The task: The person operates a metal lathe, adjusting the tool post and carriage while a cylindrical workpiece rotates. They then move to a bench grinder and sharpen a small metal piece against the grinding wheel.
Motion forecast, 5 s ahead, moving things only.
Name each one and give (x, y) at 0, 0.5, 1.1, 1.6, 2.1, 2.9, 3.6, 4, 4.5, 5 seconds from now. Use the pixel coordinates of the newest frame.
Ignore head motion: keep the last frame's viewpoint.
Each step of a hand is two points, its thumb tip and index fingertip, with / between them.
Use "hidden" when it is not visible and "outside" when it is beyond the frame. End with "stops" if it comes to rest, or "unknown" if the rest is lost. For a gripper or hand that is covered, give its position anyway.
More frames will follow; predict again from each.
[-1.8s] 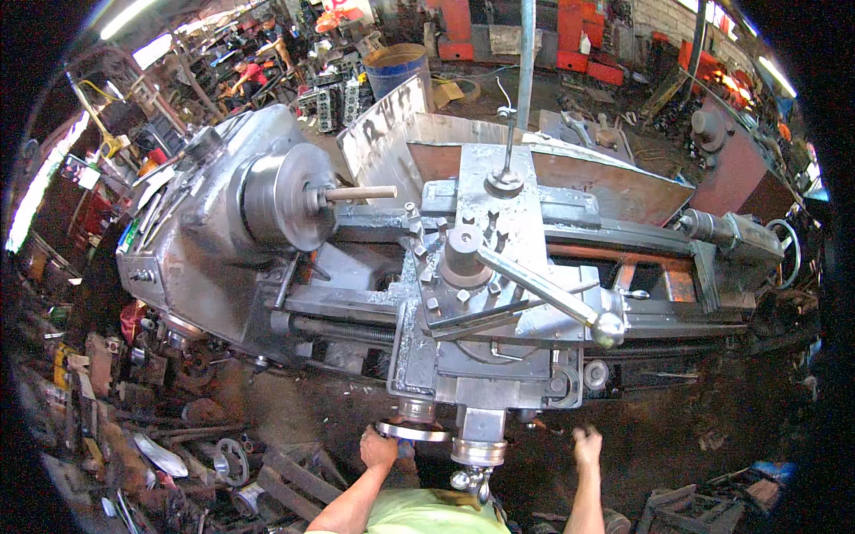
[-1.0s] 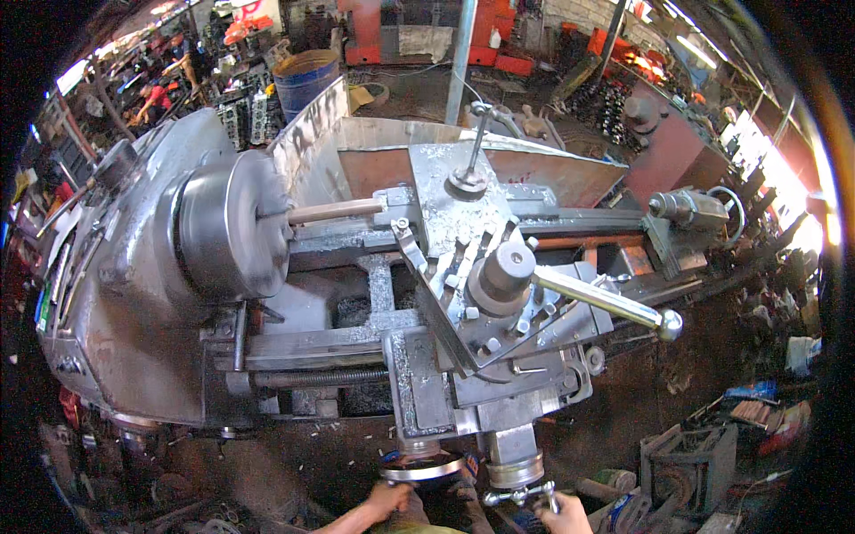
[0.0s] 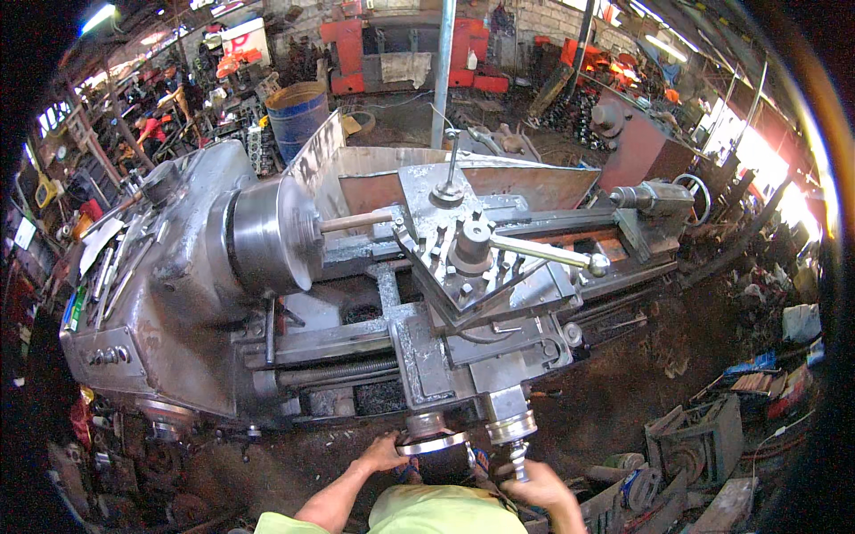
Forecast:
left hand: (409, 460)/(397, 436) (422, 455)/(401, 429) (414, 451)/(404, 438) (405, 455)/(393, 444) (407, 455)/(395, 444) (407, 455)/(395, 438) (415, 451)/(399, 425) (423, 449)/(407, 425) (426, 449)/(412, 429) (408, 453)/(394, 445)
right hand: (509, 480)/(508, 470) (514, 466)/(545, 437) (521, 446)/(498, 453) (524, 445)/(503, 451) (526, 446)/(502, 455) (511, 471)/(528, 436) (515, 469)/(519, 440) (514, 468)/(516, 440) (532, 461)/(518, 445) (523, 458)/(519, 452)

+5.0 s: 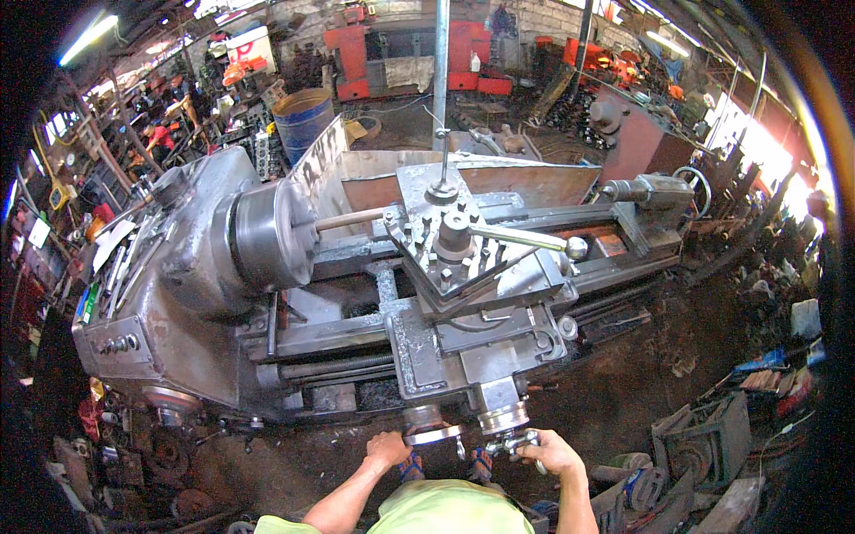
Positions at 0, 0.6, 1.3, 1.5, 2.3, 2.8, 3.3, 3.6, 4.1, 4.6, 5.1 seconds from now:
small dark metal piece: hidden hidden hidden hidden (365, 523) (324, 479) (143, 334) (138, 321) stops
left hand: (407, 446)/(394, 439) (401, 445)/(390, 440) (402, 446)/(390, 443) (396, 446)/(378, 436) (383, 528)/(371, 526) (331, 482)/(318, 475) (145, 326)/(137, 320) (142, 308)/(129, 309) stops
right hand: (518, 451)/(514, 445) (517, 452)/(513, 446) (518, 447)/(514, 443) (533, 425)/(528, 430) (501, 423)/(498, 413) (537, 434)/(543, 424) (610, 312)/(613, 306) (530, 219)/(544, 216) (507, 225)/(534, 235) stops

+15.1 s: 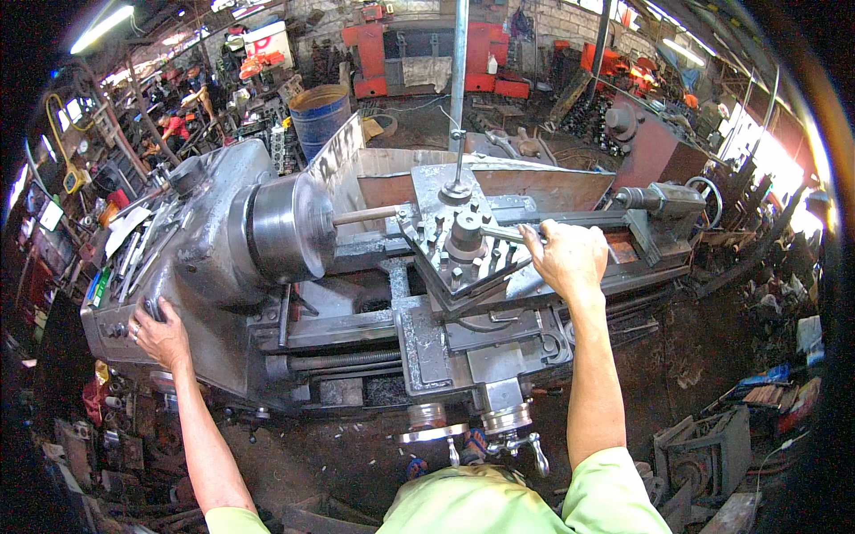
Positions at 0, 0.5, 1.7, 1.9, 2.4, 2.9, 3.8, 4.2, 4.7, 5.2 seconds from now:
left hand: (157, 298)/(138, 300) (157, 298)/(138, 299) (157, 298)/(138, 298) (157, 298)/(138, 298) (158, 304)/(138, 306) (442, 453)/(436, 455) (447, 460)/(451, 457) (454, 461)/(461, 461) (411, 464)/(411, 467) (482, 455)/(471, 450)

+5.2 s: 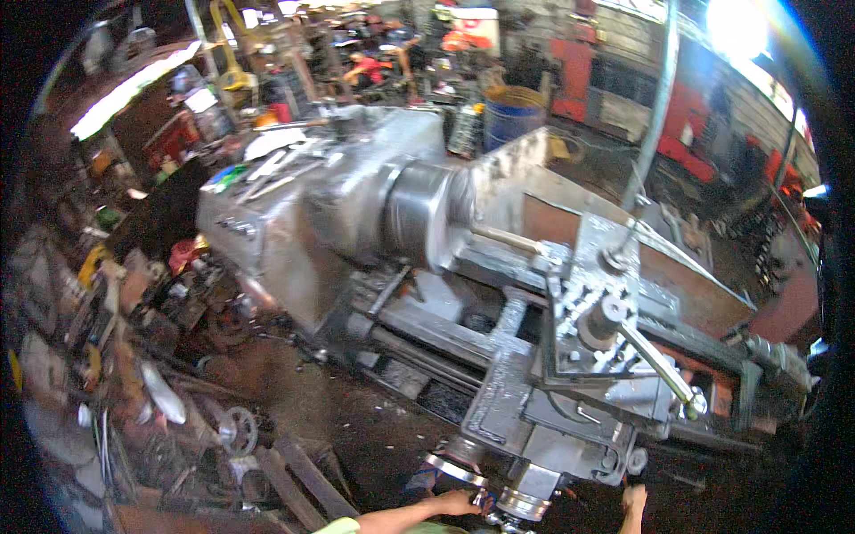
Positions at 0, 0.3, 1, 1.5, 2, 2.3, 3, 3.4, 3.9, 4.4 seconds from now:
small dark metal piece: hidden hidden (299, 209) (270, 186) hidden hidden hidden hidden hidden hidden
left hand: (480, 510)/(475, 499) (367, 402)/(363, 398) (305, 207)/(303, 203) (267, 189)/(267, 182) (278, 178)/(281, 168) (274, 172)/(275, 164) (395, 189)/(404, 186) (557, 253)/(556, 248) (565, 265)/(567, 258) (566, 262)/(545, 251)
right hand: (623, 487)/(631, 490) (663, 463)/(673, 463) (684, 350)/(691, 369) (690, 350)/(695, 371) (681, 348)/(687, 365) (665, 348)/(673, 362) (657, 344)/(665, 358) (659, 347)/(669, 364) (667, 358)/(678, 368) (674, 351)/(681, 366)

